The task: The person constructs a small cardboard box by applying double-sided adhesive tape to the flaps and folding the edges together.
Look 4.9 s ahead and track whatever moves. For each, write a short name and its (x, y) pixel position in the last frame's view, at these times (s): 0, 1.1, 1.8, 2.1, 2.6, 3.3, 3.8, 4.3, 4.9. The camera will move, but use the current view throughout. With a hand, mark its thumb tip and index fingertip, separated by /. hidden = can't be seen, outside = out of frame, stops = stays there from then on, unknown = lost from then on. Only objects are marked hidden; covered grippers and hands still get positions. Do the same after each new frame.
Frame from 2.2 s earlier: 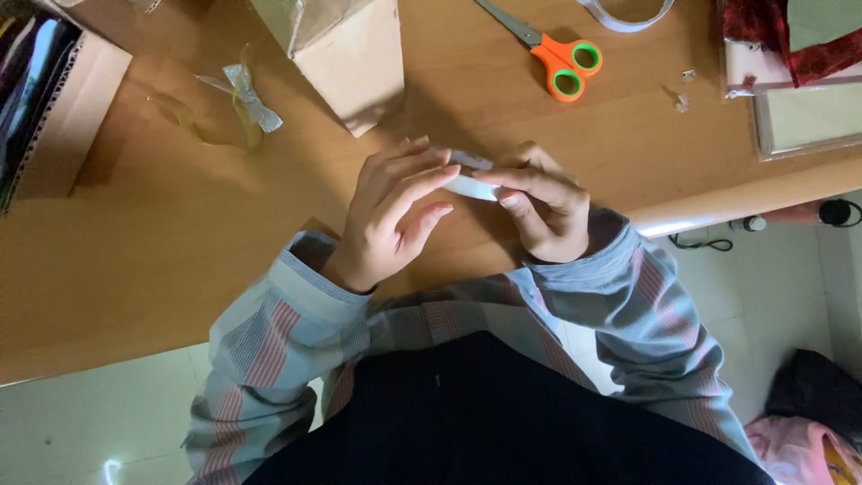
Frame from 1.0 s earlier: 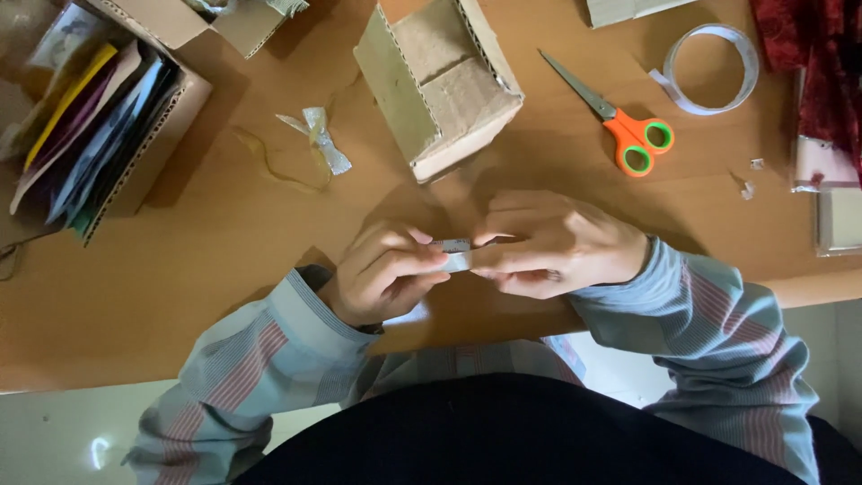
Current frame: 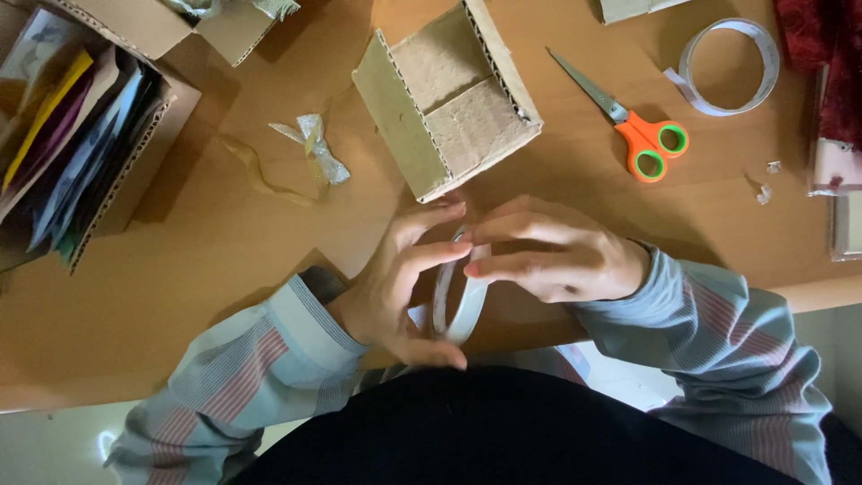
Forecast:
roll of clear adhesive tape: (458, 290) (453, 266) (452, 265) (450, 263) (451, 264) stops
left hand: (467, 364)/(470, 242) (442, 289)/(431, 263) (441, 281)/(432, 259) (441, 277)/(430, 258) (441, 279)/(432, 260) (443, 280)/(434, 258) (447, 281)/(435, 262) stops
right hand: (497, 271)/(474, 274) (490, 275)/(478, 281) (486, 274)/(464, 290) (487, 280)/(454, 288) (485, 273)/(463, 287) (484, 269)/(469, 286) (487, 269)/(467, 285) stops

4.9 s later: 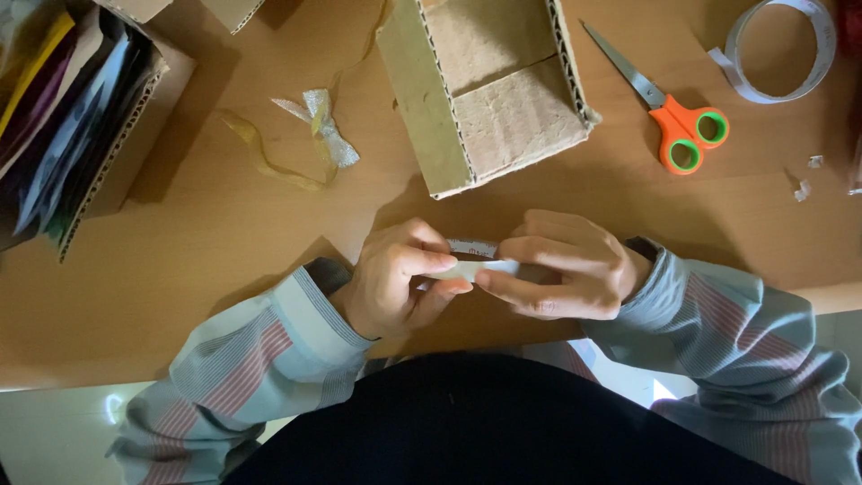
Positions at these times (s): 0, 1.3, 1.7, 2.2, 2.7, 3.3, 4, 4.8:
roll of clear adhesive tape: (473, 261) (470, 257) (468, 260) (472, 258) (468, 260) (465, 260) (471, 262) (459, 286)
left hand: (464, 280)/(451, 258) (460, 273)/(448, 258) (461, 274)/(446, 253) (462, 273)/(446, 257) (467, 275)/(452, 255) (461, 277)/(449, 253) (464, 274)/(449, 253) (451, 309)/(477, 257)
right hand: (507, 269)/(477, 289) (502, 267)/(467, 273) (497, 270)/(482, 279) (504, 268)/(465, 273) (500, 271)/(481, 274) (500, 275)/(482, 278) (502, 277)/(472, 281) (512, 271)/(470, 284)

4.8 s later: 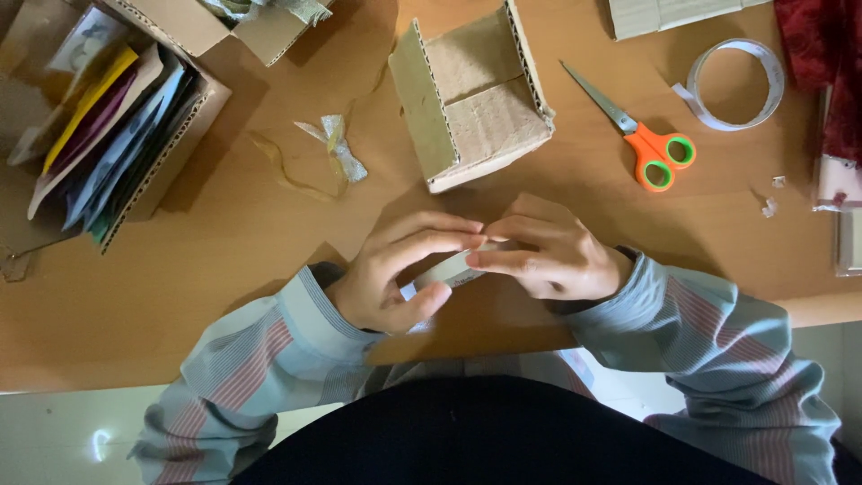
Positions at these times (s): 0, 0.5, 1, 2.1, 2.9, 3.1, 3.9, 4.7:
roll of clear adhesive tape: (458, 268) (472, 278) (473, 293) (465, 257) (477, 241) (476, 238) stops
left hand: (451, 285)/(474, 243) (459, 265)/(467, 253) (458, 259)/(459, 263) (449, 250)/(437, 252) (440, 243)/(440, 250) (436, 237)/(447, 245) (450, 244)/(435, 244) (433, 242)/(394, 213)
right hand: (505, 256)/(468, 268) (498, 245)/(483, 256) (488, 250)/(477, 256) (487, 282)/(468, 277) (502, 260)/(485, 270) (504, 257)/(484, 265) (497, 259)/(478, 267) (496, 257)/(485, 268)

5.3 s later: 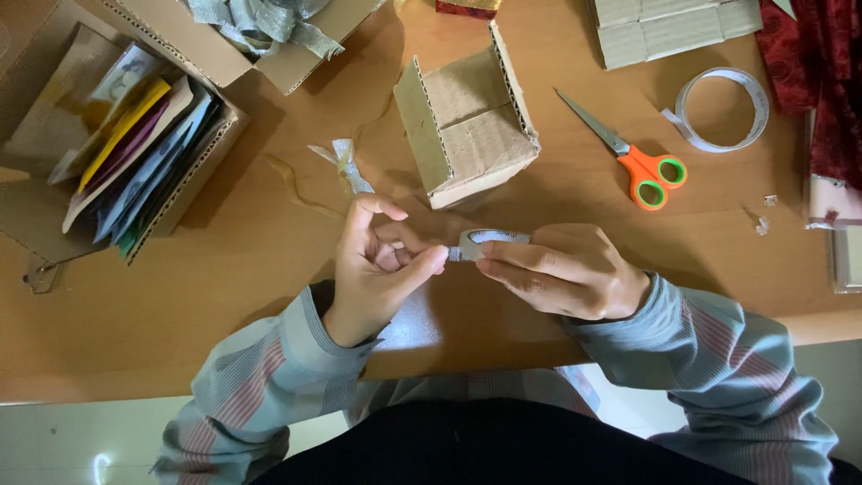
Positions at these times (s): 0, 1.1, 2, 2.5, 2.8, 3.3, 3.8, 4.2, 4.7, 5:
roll of clear adhesive tape: (493, 244) (531, 280) (620, 292) (627, 268) (622, 265) (621, 266) (602, 215) (573, 224) (570, 230) (566, 226)
small tall cardboard box: (466, 124) (466, 124) (466, 124) (466, 124) (466, 124) (466, 124) (466, 124) (460, 160) (464, 167) (464, 166)
left hand: (441, 255)/(402, 218) (451, 292)/(402, 254) (464, 290)/(384, 264) (445, 265)/(386, 229) (440, 264)/(387, 217) (446, 251)/(369, 249) (447, 263)/(406, 212) (441, 233)/(341, 117) (459, 238)/(346, 71) (464, 222)/(358, 52)
right hand: (502, 260)/(492, 271) (544, 308)/(532, 317) (643, 301)/(623, 295) (653, 276)/(646, 277) (649, 268)/(626, 273) (663, 288)/(631, 269) (591, 184)/(543, 88) (553, 188)/(486, 102) (515, 227)/(482, 121) (514, 222)/(481, 119)

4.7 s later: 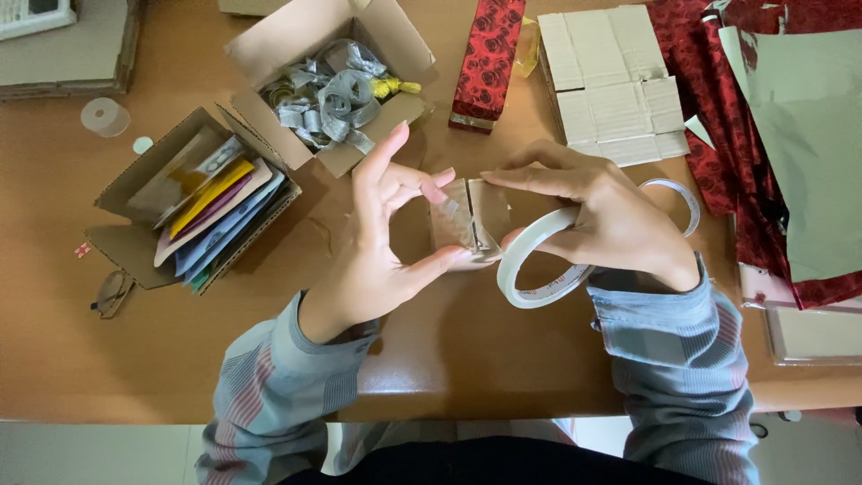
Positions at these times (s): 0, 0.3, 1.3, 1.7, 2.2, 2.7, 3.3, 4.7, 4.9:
roll of clear adhesive tape: (550, 257) (547, 255) (542, 272) (513, 306) (560, 341) (544, 333) (577, 299) (555, 278) (553, 277)
small tall cardboard box: (469, 222) (465, 216) (468, 229) (445, 269) (463, 313) (431, 300) (445, 269) (439, 249) (437, 248)
left hand: (467, 253)/(402, 133) (470, 243)/(408, 123) (472, 248)/(410, 129) (442, 281)/(368, 149) (520, 317)/(510, 207) (493, 319)/(518, 238) (486, 281)/(486, 241) (480, 276)/(476, 236) (480, 275)/(476, 237)
right hand: (509, 255)/(486, 175) (508, 252)/(485, 174) (504, 274)/(481, 187) (472, 302)/(459, 211) (527, 332)/(524, 256) (518, 322)/(499, 273) (555, 315)/(525, 287) (561, 269)/(509, 272) (570, 268)/(507, 270)

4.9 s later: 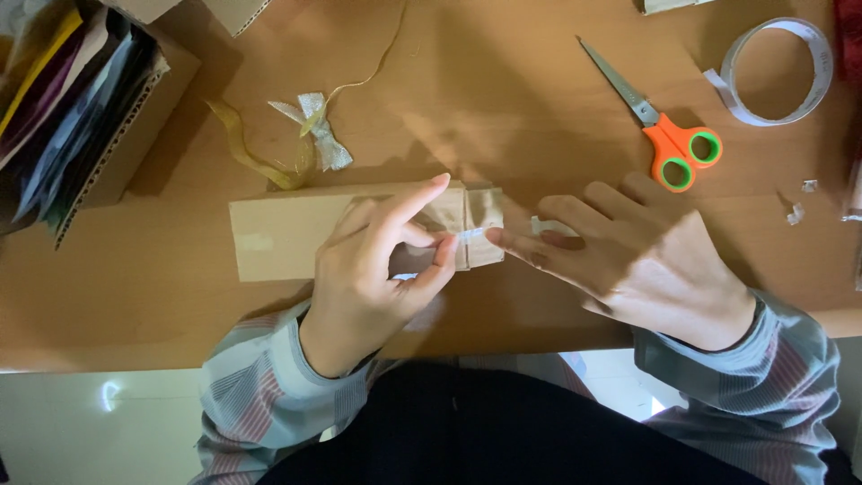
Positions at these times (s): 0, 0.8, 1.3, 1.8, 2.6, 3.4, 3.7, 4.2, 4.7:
left hand: (450, 232)/(441, 181) (448, 231)/(451, 240) (451, 237)/(455, 238) (446, 235)/(453, 239) (446, 233)/(445, 197) (439, 237)/(436, 188) (436, 235)/(436, 183) (438, 238)/(438, 180) (442, 243)/(443, 174)
right hand: (580, 213)/(489, 224) (564, 215)/(495, 225) (572, 220)/(498, 223) (560, 217)/(495, 226) (560, 223)/(493, 222) (548, 225)/(492, 228) stops

